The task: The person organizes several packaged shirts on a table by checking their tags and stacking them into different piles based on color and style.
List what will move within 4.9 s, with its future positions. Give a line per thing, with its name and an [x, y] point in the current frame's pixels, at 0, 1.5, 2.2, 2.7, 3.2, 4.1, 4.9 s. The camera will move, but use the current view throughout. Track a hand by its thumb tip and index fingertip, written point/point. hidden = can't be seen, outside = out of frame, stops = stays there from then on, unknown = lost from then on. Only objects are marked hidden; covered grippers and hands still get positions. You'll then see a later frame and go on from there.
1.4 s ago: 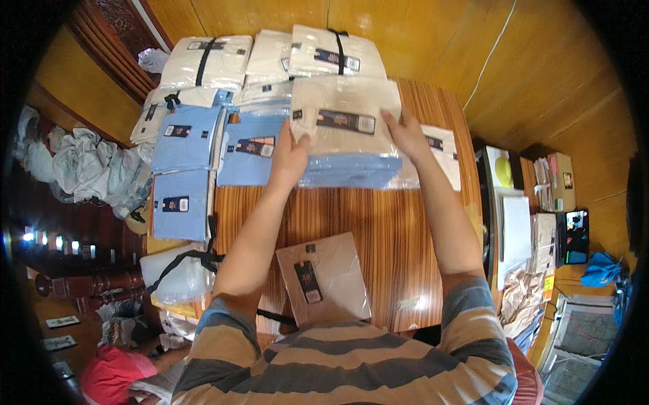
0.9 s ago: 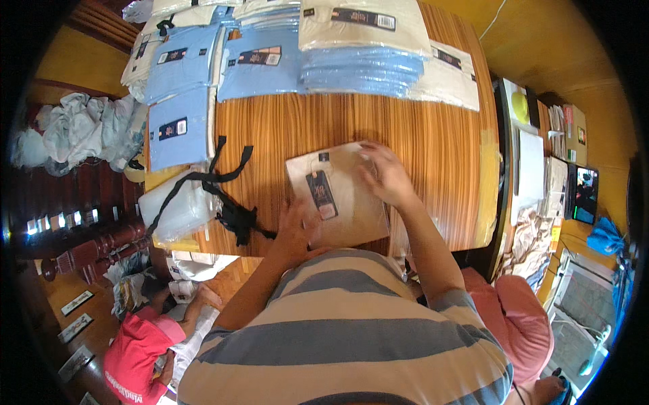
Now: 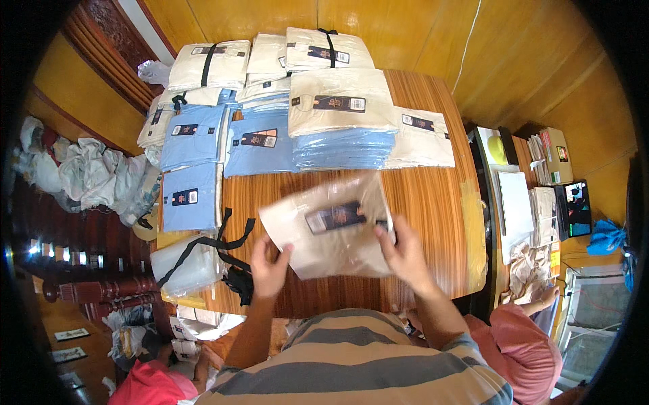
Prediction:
cream packaged shirt: [330, 227] [337, 106] stops
cream packaged shirt with dark tag: [329, 50] [300, 6] [300, 262] [314, 263] [318, 263] stops
black fabric tie strap: [331, 48] [312, 8] [305, 268] [345, 257] [350, 265] [351, 260] [173, 288]
left hand: [288, 244]/[277, 230] outside [264, 236]/[255, 229] [336, 260]/[335, 257] [342, 266]/[341, 264] [340, 256]/[338, 255] [123, 272]/[122, 267]
right hand: [378, 229]/[382, 221] [439, 214]/[446, 204] [326, 262]/[335, 254] [356, 268]/[361, 261] [344, 279]/[361, 274] [365, 292]/[371, 288] [348, 274]/[361, 266]

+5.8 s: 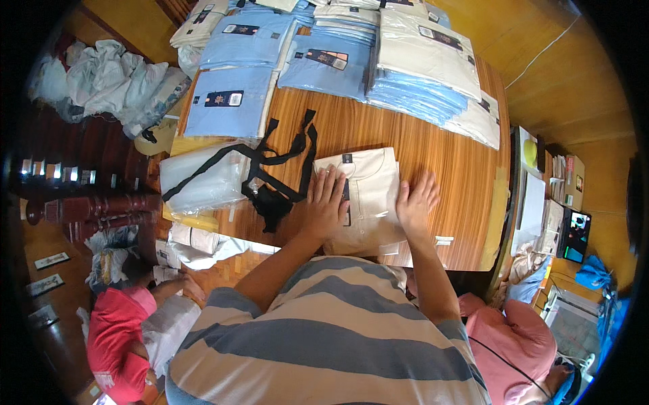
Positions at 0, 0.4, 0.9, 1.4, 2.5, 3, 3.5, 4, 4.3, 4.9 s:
cream packaged shirt with dark tag: [357, 200] [360, 203] [360, 208] [368, 202] [442, 207] [508, 82] [453, 60] [459, 61] stops
cream packaged shirt with dark tag: hidden hidden hidden hidden [419, 194] [428, 205] [431, 204] [430, 205] [431, 201] [521, 136]
left hand: [346, 204]/[342, 175] [350, 201]/[344, 173] [335, 216]/[308, 198] [348, 211]/[336, 194] [409, 204]/[406, 194] [403, 207]/[392, 198] [404, 211]/[395, 201] [403, 208]/[397, 197] [402, 203]/[396, 190] [376, 189]/[372, 173]
right hand: [387, 192]/[407, 171] [429, 188]/[442, 177] [391, 221]/[401, 199] [394, 201]/[397, 191] [461, 214]/[461, 211] [527, 80]/[523, 82] [448, 73]/[453, 61] [490, 111]/[497, 111] [469, 169]/[475, 168] [531, 146]/[533, 146]

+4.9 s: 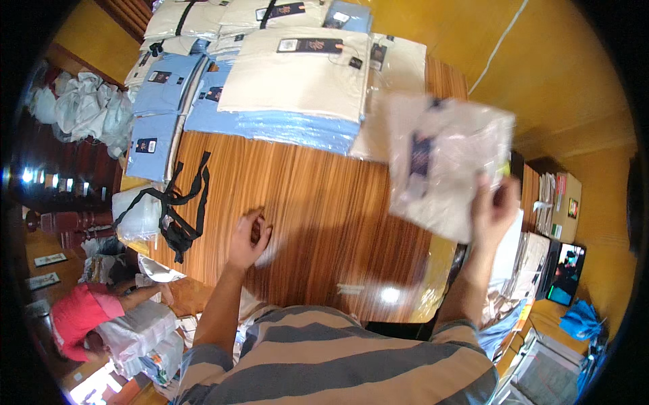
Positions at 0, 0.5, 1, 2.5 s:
cream packaged shirt with dark tag: [447, 165] [400, 67] stops
left hand: [270, 229]/[266, 213] [269, 238]/[270, 222] [273, 231]/[272, 217] [215, 299]/[217, 299]
right hand: [479, 177]/[483, 176] [414, 77]/[424, 80] [342, 230]/[342, 233] [317, 319]/[321, 317]

